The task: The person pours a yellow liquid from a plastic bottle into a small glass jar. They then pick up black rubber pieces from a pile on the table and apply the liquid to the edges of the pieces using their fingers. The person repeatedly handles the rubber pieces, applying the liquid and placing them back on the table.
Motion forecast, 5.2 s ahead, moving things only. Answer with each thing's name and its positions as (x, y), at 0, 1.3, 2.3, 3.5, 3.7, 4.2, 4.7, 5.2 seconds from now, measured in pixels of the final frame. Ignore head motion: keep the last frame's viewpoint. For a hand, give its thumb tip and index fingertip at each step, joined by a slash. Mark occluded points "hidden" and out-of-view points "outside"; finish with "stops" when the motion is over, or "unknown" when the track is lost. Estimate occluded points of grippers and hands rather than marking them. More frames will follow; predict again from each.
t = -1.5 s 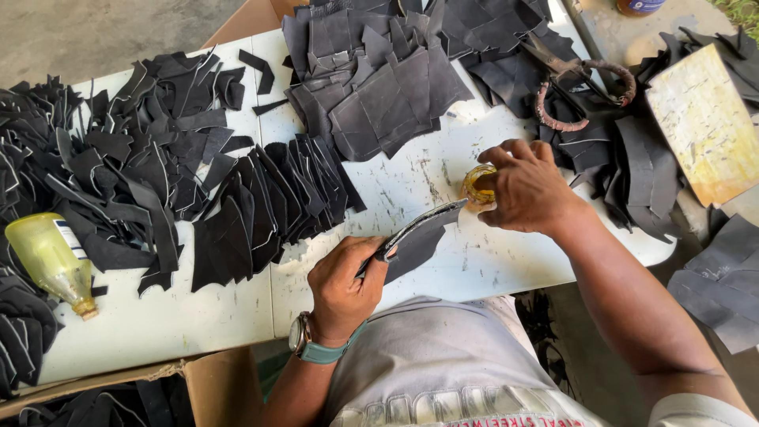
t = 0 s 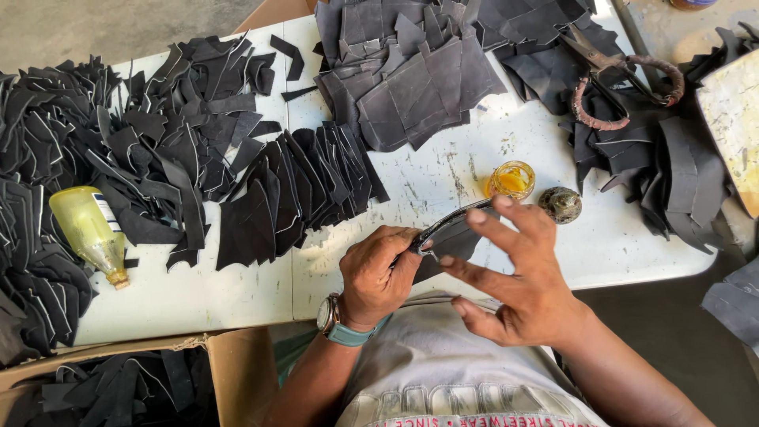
stack of black rubber pieces: (448, 237) (442, 233) (443, 228) (465, 243) (472, 240) (456, 236) (451, 238) (441, 236)
left hand: (419, 242)/(413, 238) (414, 243)/(405, 241) (408, 245)/(412, 241) (424, 249)/(419, 236) (424, 254)/(426, 242) (419, 254)/(425, 244) (422, 252)/(422, 243) (403, 227)/(392, 225)
right hand: (454, 301)/(445, 259) (444, 299)/(437, 257) (477, 252)/(476, 201) (492, 228)/(534, 166) (496, 225)/(533, 167) (481, 231)/(510, 206) (453, 259)/(469, 232) (530, 219)/(597, 142)

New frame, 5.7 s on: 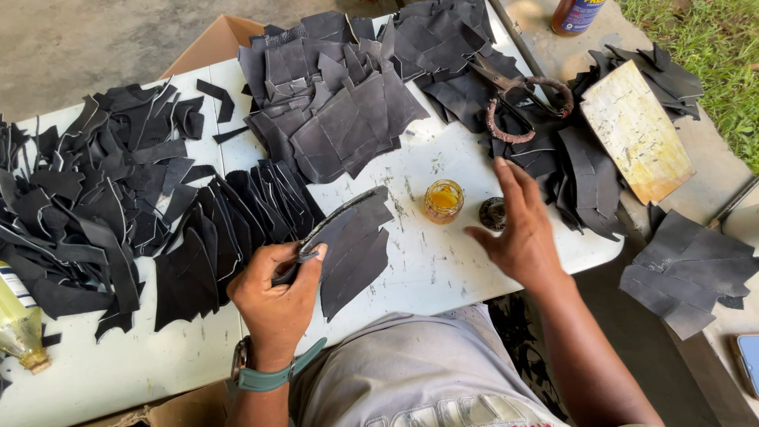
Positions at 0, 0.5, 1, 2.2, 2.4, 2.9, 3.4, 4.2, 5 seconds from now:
stack of black rubber pieces: (352, 247) (430, 176) (434, 169) (439, 174) stops
stack of black rubber pieces: hidden hidden hidden (183, 244) (104, 261) (373, 244) (396, 266) (390, 269) (397, 262)
small glass jar of yellow liquid: (442, 202) (494, 226) (499, 232) stops
left hand: (319, 248)/(306, 247) (416, 191)/(416, 192) (471, 201)/(471, 195) (188, 260)/(179, 259) (91, 279)/(88, 275) (370, 247)/(366, 232) (383, 242)/(375, 231) (382, 227)/(376, 229) (369, 253)/(350, 209)
right hand: (466, 233)/(497, 159) (475, 245)/(506, 175) (482, 252)/(517, 186) (431, 270)/(450, 217) (447, 261)/(471, 208) (395, 282)/(418, 199) (420, 246)/(420, 194) (413, 246)/(407, 197) (430, 245)/(442, 182)

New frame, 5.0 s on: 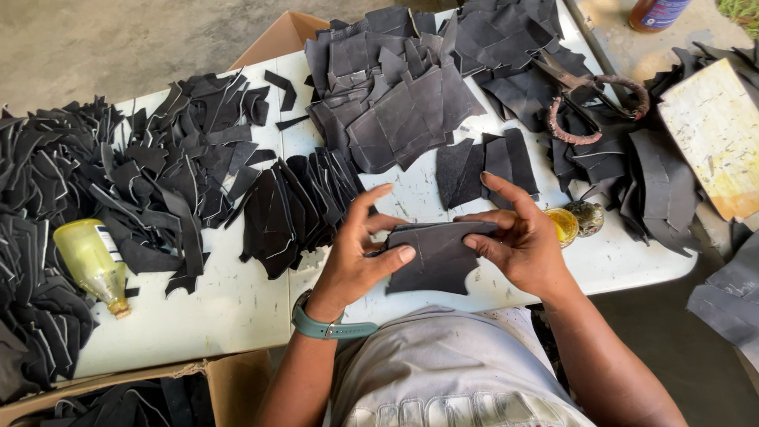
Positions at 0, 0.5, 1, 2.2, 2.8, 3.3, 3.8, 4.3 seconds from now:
stack of black rubber pieces: (435, 255) (441, 258) (444, 256) (456, 256) (442, 246) stops
left hand: (408, 244)/(392, 199) (414, 249)/(408, 229) (408, 243)/(403, 244) (433, 258)/(431, 242) (409, 259)/(421, 247) (413, 259)/(423, 251) stops
right hand: (469, 242)/(488, 177) (483, 230)/(508, 189) (485, 227)/(510, 186) (496, 235)/(526, 180) (534, 265)/(541, 224) (576, 284)/(575, 232) (511, 275)/(501, 217) (508, 270)/(507, 221)

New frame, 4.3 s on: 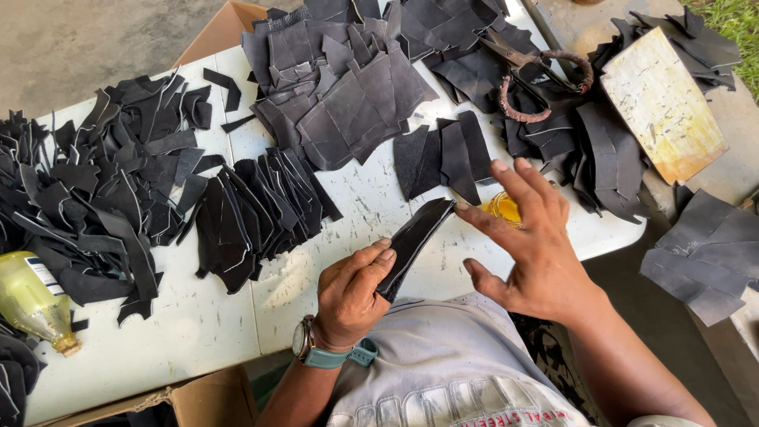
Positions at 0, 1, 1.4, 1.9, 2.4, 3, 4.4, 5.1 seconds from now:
stack of black rubber pieces: (413, 243) (406, 245) (410, 245) (411, 243) (412, 241) (410, 241) (387, 243) (400, 252)
left hand: (382, 255)/(387, 252) (380, 254)/(381, 255) (393, 254)/(386, 253) (393, 253)/(386, 252) (390, 250)/(386, 253) (382, 253)/(386, 250) (374, 251)/(347, 240) (376, 250)/(366, 246)
right hand: (475, 261)/(470, 211) (485, 265)/(479, 223) (508, 248)/(506, 212) (522, 303)/(511, 218) (451, 315)/(432, 229) (443, 301)/(428, 233) (493, 393)/(473, 383) (525, 256)/(524, 211)

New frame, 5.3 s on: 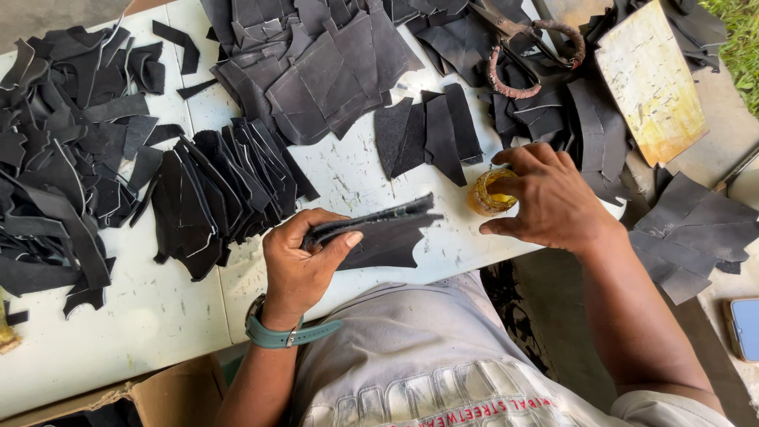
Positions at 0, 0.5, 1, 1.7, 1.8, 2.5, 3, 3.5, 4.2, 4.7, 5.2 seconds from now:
stack of black rubber pieces: (382, 235) (380, 234) (407, 254) (402, 251) (400, 248) (381, 206) (380, 208) (374, 208) (370, 207) (371, 207) (370, 214)
left hand: (355, 234)/(348, 226) (365, 233)/(364, 220) (393, 248)/(379, 190) (388, 242)/(370, 190) (387, 241)/(367, 191) (369, 218)/(348, 217) (366, 218)/(344, 217) (350, 228)/(344, 225) (346, 228)/(342, 223) (350, 227)/(338, 227) (353, 229)/(348, 225)
right hand: (484, 234)/(489, 192) (503, 240)/(502, 203) (427, 290)/(395, 235) (419, 280)/(396, 229) (419, 277)/(400, 228) (380, 287)/(376, 224) (375, 299)/(369, 251) (389, 267)/(386, 216) (407, 263)/(407, 215) (495, 213)/(490, 189) (400, 285)/(379, 230)

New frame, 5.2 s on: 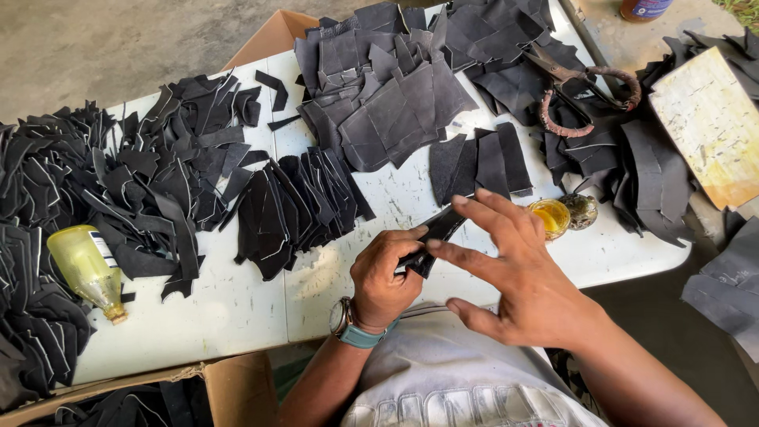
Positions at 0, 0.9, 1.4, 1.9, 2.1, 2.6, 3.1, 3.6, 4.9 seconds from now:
stack of black rubber pieces: (434, 235) (433, 230) (432, 227) (431, 228) (430, 231) (428, 229) (433, 230) (433, 232) (400, 211)
left hand: (417, 248)/(413, 242) (418, 240)/(406, 234) (412, 244)/(406, 237) (412, 243)/(409, 237) (414, 245)/(409, 237) (406, 245)/(404, 239) (402, 246)/(403, 253) (403, 248)/(398, 261) (384, 225)/(378, 230)
right hand: (458, 304)/(442, 248) (438, 325)/(421, 282) (433, 308)/(430, 253) (439, 291)/(436, 226) (436, 304)/(423, 241) (441, 296)/(436, 236) (461, 269)/(462, 212) (491, 246)/(494, 188) (542, 218)/(576, 163)

